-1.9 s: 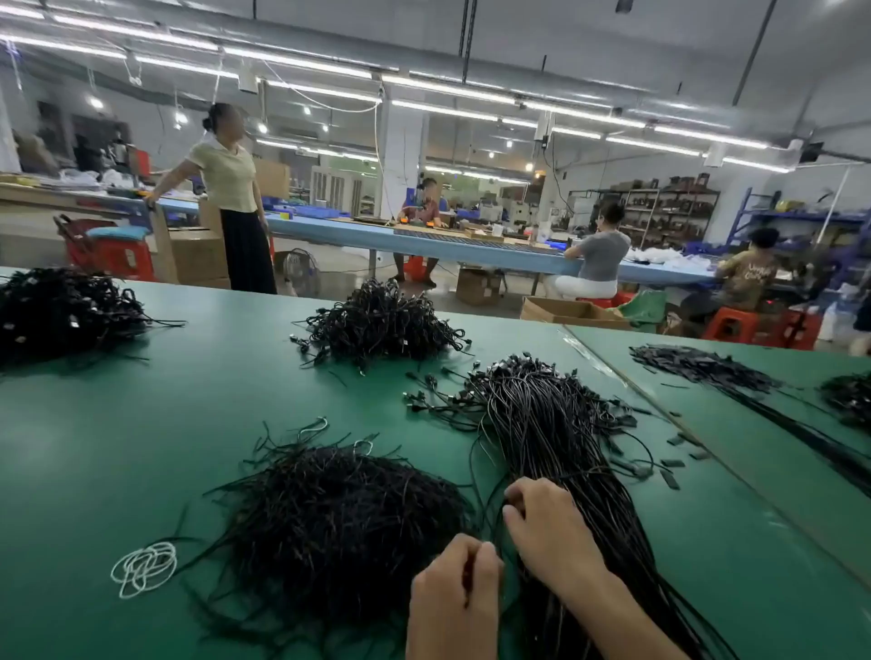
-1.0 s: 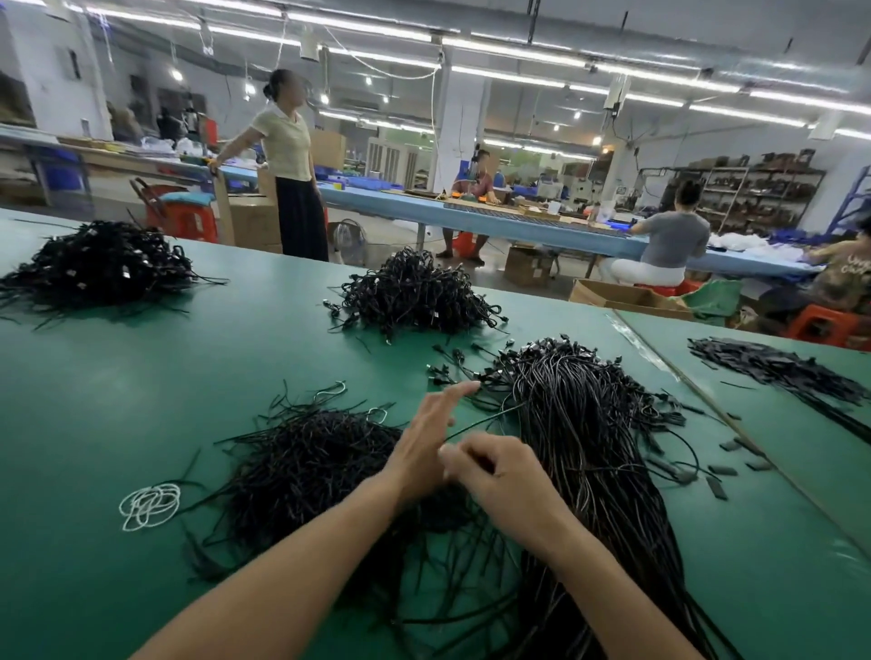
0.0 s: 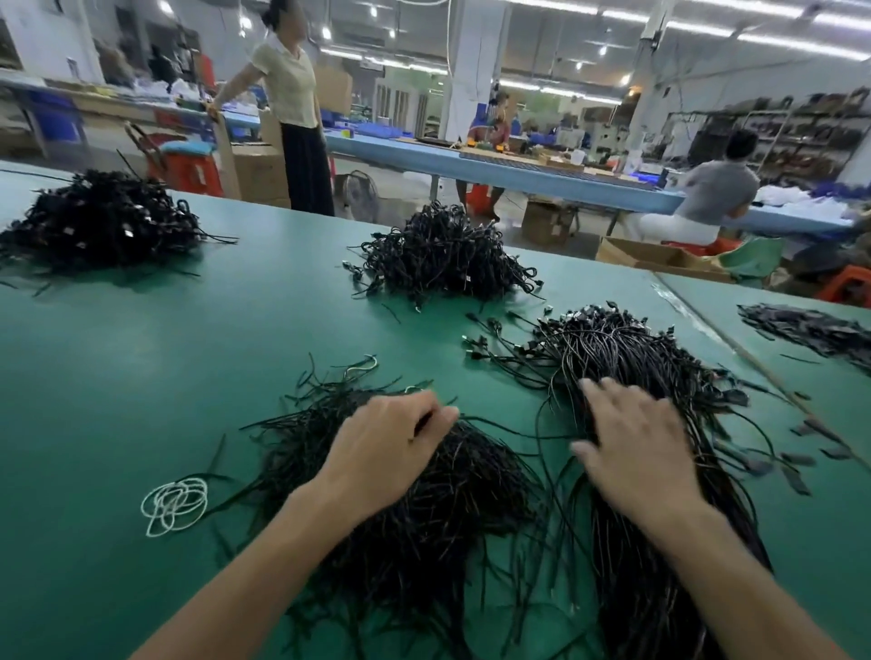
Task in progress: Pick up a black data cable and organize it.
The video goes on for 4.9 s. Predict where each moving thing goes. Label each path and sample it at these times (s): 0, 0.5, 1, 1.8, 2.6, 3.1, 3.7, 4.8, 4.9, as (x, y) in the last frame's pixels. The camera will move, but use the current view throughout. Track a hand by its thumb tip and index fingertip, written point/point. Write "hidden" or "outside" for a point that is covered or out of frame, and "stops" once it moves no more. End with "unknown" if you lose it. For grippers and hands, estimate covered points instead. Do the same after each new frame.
black data cable: (504, 430) (467, 485) (465, 478) (466, 462) (420, 475) (471, 478) (431, 448) (438, 425) (458, 436)
left hand: (457, 402)/(426, 437) (463, 475)/(430, 494) (460, 463)/(413, 486) (451, 438)/(417, 467) (414, 382)/(459, 380) (474, 448)/(472, 497) (416, 378)/(445, 379) (437, 379)/(454, 375) (454, 408)/(469, 421)
right hand: (568, 434)/(581, 371) (466, 499)/(457, 506) (483, 486)/(472, 489) (485, 472)/(478, 469) (440, 490)/(425, 479) (468, 470)/(479, 461) (442, 478)/(438, 486) (456, 456)/(442, 446) (462, 447)/(457, 444)

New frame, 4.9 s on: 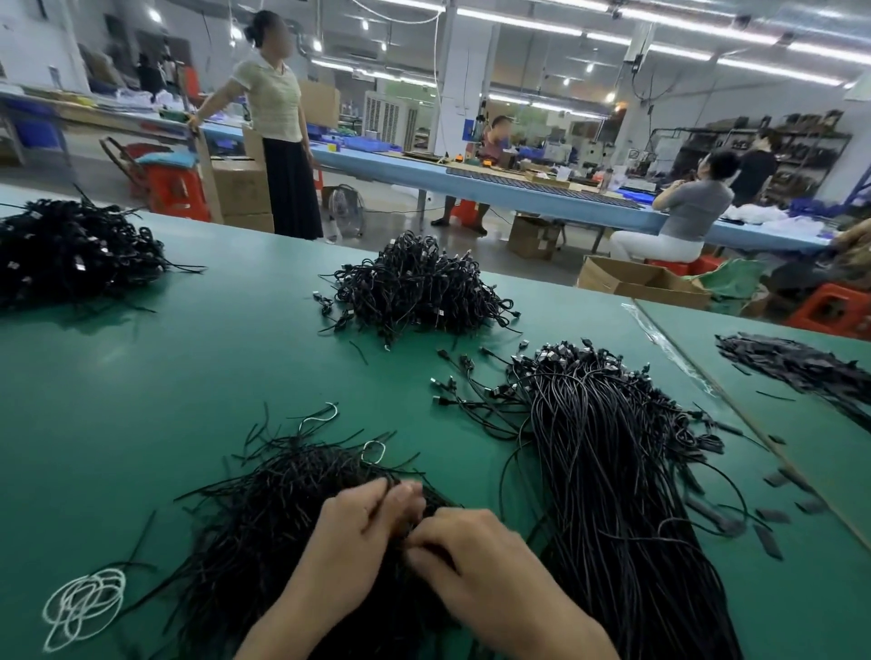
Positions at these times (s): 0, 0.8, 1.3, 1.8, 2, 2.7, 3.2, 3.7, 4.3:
black data cable: (403, 524) (414, 531) (390, 522) (394, 444) (399, 455) (423, 470) (436, 482) (429, 523) (447, 524)
black twist tie: hidden hidden hidden hidden (478, 533) (432, 487) (438, 484) (444, 480) (447, 509)
left hand: (403, 486)/(419, 502) (415, 495)/(393, 555) (381, 468)/(405, 528) (383, 406)/(392, 454) (395, 418)/(409, 472) (422, 420)/(454, 463) (444, 446)/(413, 496) (466, 519)/(461, 527) (474, 550)/(474, 550)
right hand: (402, 545)/(401, 535) (422, 539)/(416, 521) (451, 500)/(439, 502) (460, 544)/(457, 541) (472, 534)/(478, 544) (439, 492)/(430, 474) (443, 538)/(430, 520) (449, 495)/(454, 493) (441, 503)/(440, 503)

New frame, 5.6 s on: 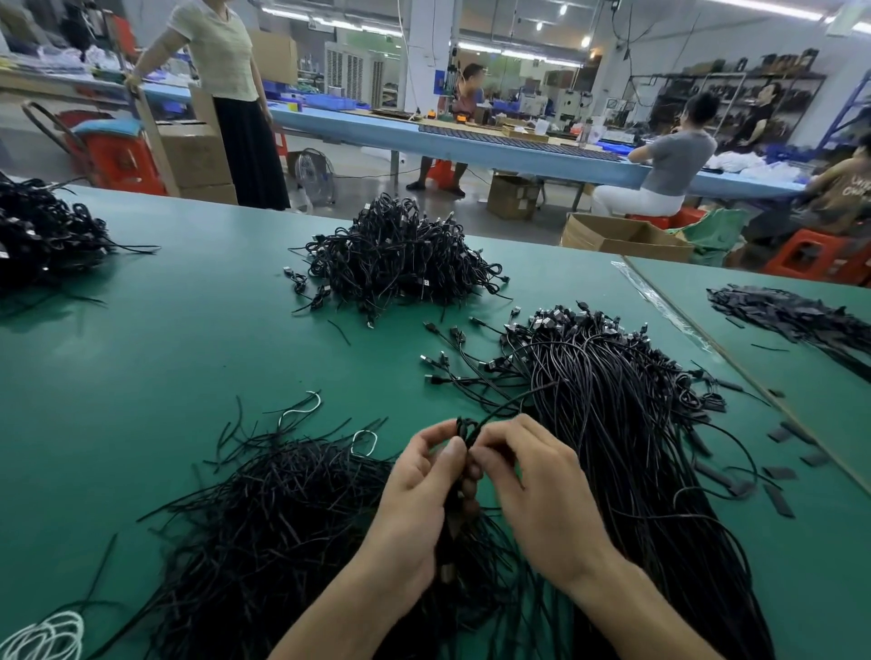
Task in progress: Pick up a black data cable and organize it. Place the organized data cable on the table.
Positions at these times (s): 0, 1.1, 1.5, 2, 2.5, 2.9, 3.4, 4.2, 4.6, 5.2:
black data cable: (461, 469) (462, 454) (480, 459) (455, 468) (377, 340) (362, 360) stops
black data cable: hidden hidden hidden hidden hidden hidden (448, 451) (435, 318) (443, 419) (438, 465)
black twist tie: (470, 455) (472, 463) (489, 472) (464, 477) hidden hidden hidden hidden hidden hidden
left hand: (463, 445)/(467, 431) (470, 472)/(483, 432) (481, 478)/(492, 475) (470, 475)/(477, 465) (390, 340)/(377, 340) (391, 382)/(408, 373) (425, 382)/(438, 410) (368, 394)/(365, 445) (298, 387)/(296, 447) (320, 411)/(318, 459)
right hand: (474, 447)/(474, 456) (471, 446)/(466, 470) (488, 441)/(480, 460) (456, 478)/(442, 494) (562, 450)/(562, 427) (586, 430)/(590, 440) (469, 468)/(464, 477) (511, 293)/(491, 277) (562, 452)/(566, 461) (539, 362)/(548, 374)

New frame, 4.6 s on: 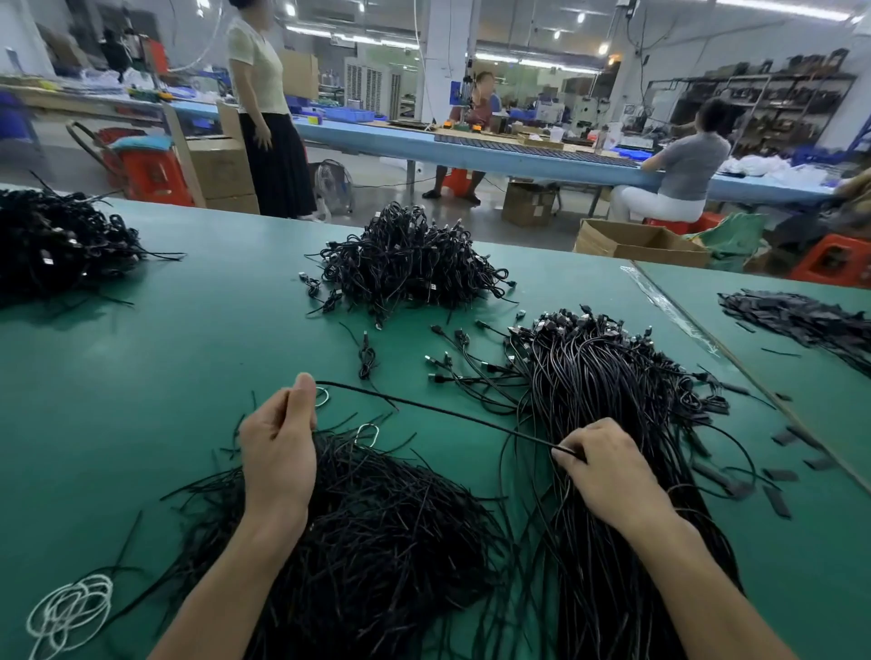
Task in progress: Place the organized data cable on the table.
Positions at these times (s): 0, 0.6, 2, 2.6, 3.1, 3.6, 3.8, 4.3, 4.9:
black data cable: (438, 411) (430, 451) (434, 499) (442, 500) (416, 484) (436, 515) (436, 521) (406, 482) (373, 475)
left hand: (303, 377)/(300, 431) (323, 399)/(321, 444) (438, 449)/(431, 541) (447, 456)/(462, 515) (419, 420)/(446, 410) (467, 453)/(438, 516) (456, 457)/(425, 518) (400, 435)/(421, 491) (368, 430)/(384, 487)
right hand: (554, 446)/(559, 456) (526, 357)/(536, 369) (442, 467)/(458, 479) (451, 469)/(464, 486) (427, 521)/(449, 551) (451, 491)/(467, 493) (450, 488)/(465, 493) (452, 462)/(467, 501) (472, 528)/(468, 511)

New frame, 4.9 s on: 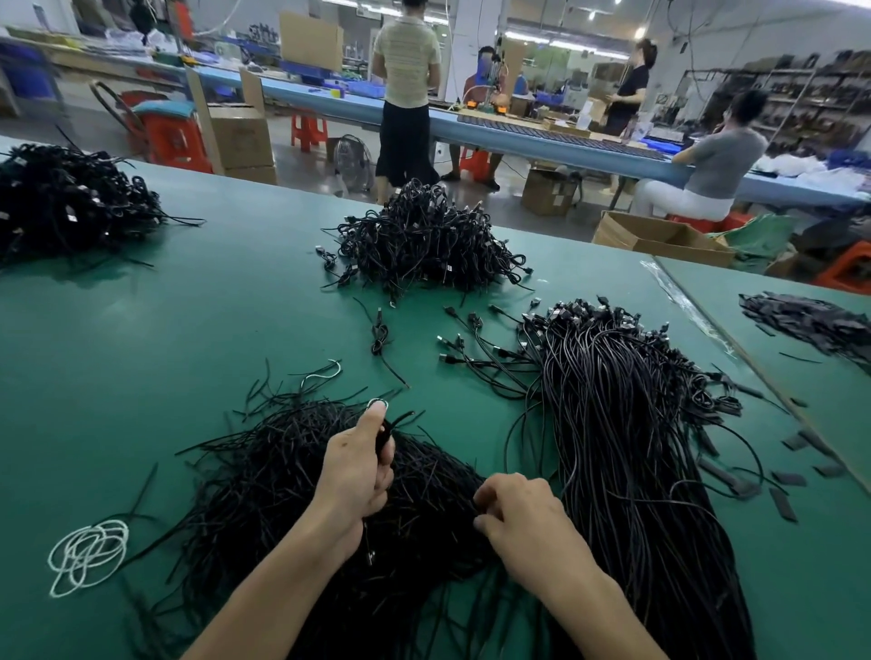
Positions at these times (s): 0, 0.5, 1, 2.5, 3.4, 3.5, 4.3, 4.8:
black data cable: (382, 446) (434, 471) (425, 460) (446, 533) (448, 456) (451, 452) (451, 452) (457, 461)
black twist tie: hidden (408, 451) (400, 456) (446, 522) (449, 465) (453, 466) (453, 467) (462, 472)
left hand: (379, 402)/(393, 458) (439, 429)/(460, 439) (404, 403)/(460, 452) (480, 565)/(474, 550) (428, 452)/(457, 414) (413, 437)/(445, 402) (417, 427)/(440, 421) (478, 478)/(437, 464)
right hand: (476, 505)/(473, 489) (448, 460)/(429, 455) (440, 478)/(438, 484) (439, 502)/(444, 507) (448, 461)/(447, 478) (448, 469)/(444, 489) (453, 467)/(452, 487) (461, 458)/(457, 477)

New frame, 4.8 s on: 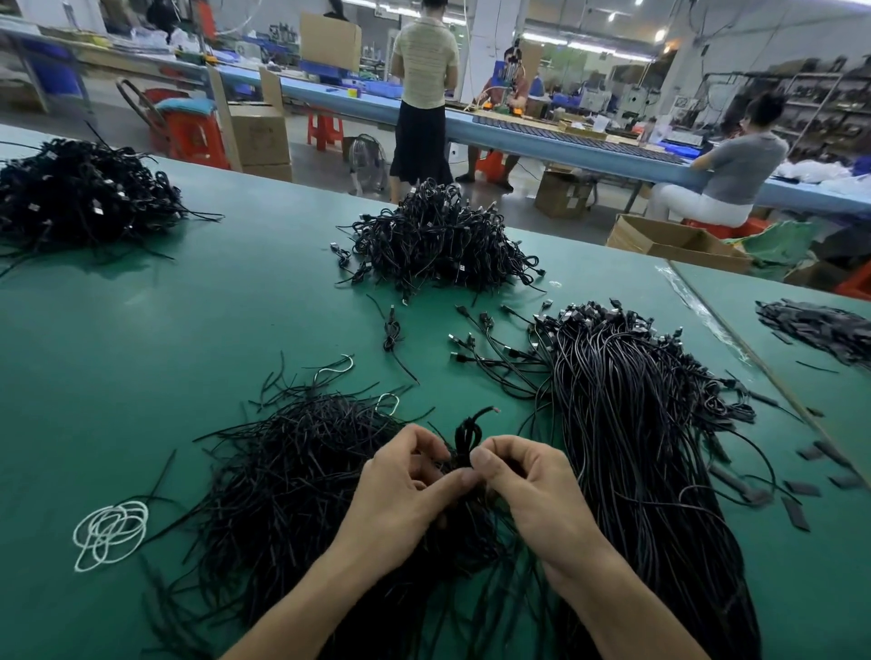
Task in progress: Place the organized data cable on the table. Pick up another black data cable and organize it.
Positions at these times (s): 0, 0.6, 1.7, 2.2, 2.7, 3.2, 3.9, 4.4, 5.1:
black data cable: (467, 456) (473, 431) (410, 330) stops
black twist tie: (472, 467) (476, 447) hidden hidden hidden hidden hidden hidden hidden
white rubber band: (335, 366) (335, 366) (335, 366) (346, 361) (407, 355) (403, 379) (394, 378) (394, 380) (403, 359)
white rubber band: (386, 404) (386, 404) (386, 404) (386, 404) (386, 404) (386, 404) (386, 404) (391, 405) (396, 382)
left hand: (488, 472)/(448, 458) (477, 452)/(469, 435) (333, 365)/(337, 366) (328, 358)/(326, 364) (379, 356)/(384, 363) (383, 381)/(387, 376) (386, 379)/(384, 376) (385, 389)/(384, 377) (394, 352)/(390, 351)
right hand: (471, 453)/(466, 471) (467, 446)/(463, 458) (473, 508)/(470, 519) stops

